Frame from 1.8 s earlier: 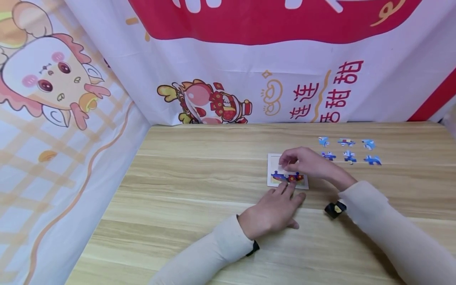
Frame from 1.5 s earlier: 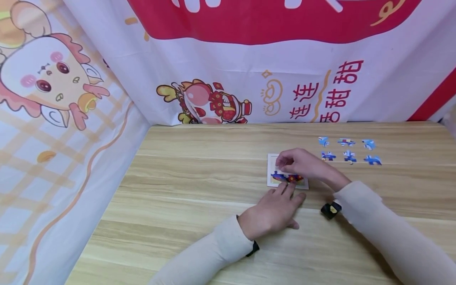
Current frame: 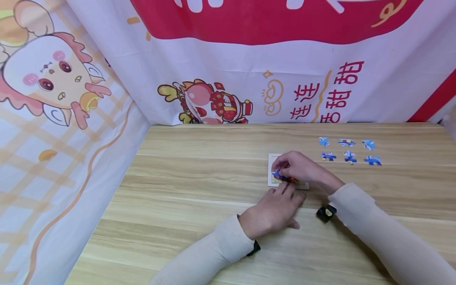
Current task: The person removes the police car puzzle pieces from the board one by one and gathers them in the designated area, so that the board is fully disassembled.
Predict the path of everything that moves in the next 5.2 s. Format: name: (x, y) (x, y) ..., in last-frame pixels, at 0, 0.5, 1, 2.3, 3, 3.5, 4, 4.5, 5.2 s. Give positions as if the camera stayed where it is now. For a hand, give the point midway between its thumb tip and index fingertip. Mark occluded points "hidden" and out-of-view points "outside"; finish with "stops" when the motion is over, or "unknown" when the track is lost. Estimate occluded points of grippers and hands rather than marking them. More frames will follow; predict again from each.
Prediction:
blue and yellow corner puzzle piece: (277, 175) (276, 175) (275, 175) (321, 169) (333, 173) stops
right hand: (272, 172) (271, 174) (270, 172) (314, 165) (326, 169) stops

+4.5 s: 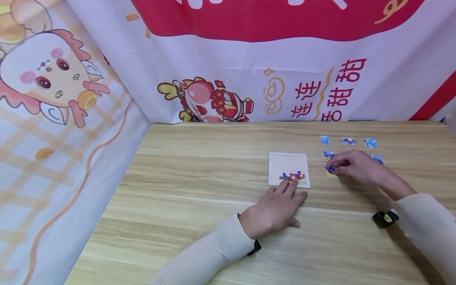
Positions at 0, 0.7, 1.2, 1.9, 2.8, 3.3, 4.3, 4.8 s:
right hand: (325, 169) (327, 169) (325, 168) (299, 166) (280, 171) stops

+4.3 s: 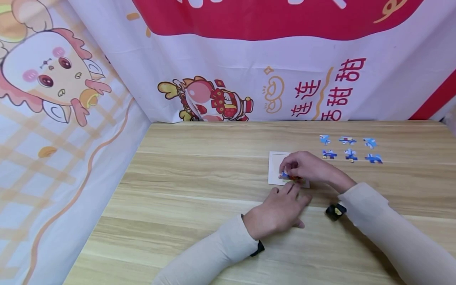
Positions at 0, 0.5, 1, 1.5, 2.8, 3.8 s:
blue and red edge puzzle piece: (289, 176) (288, 175) (286, 175) (290, 174) (354, 169) (355, 173)
right hand: (280, 173) (281, 173) (279, 174) (283, 170) (347, 164) (349, 169)

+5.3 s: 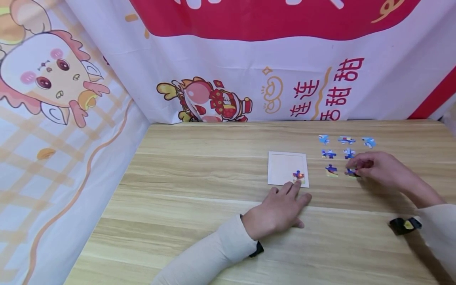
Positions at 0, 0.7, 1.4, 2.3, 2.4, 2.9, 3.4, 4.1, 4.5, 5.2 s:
left hand: (304, 210) (287, 200) (276, 198) (276, 198) unknown
right hand: (347, 168) (324, 165) (302, 169) (295, 172) (295, 172) (294, 174) (295, 174) (295, 174) (296, 173) (303, 170)

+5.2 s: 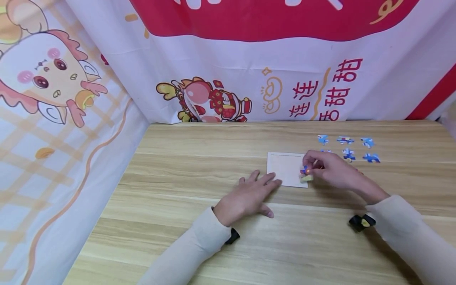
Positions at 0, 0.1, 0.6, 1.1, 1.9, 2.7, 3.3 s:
blue, red and yellow corner puzzle piece: (306, 173) (310, 173) (340, 169) (360, 170) (377, 173) stops
right hand: (302, 170) (305, 169) (333, 165) (356, 163) (375, 166) stops

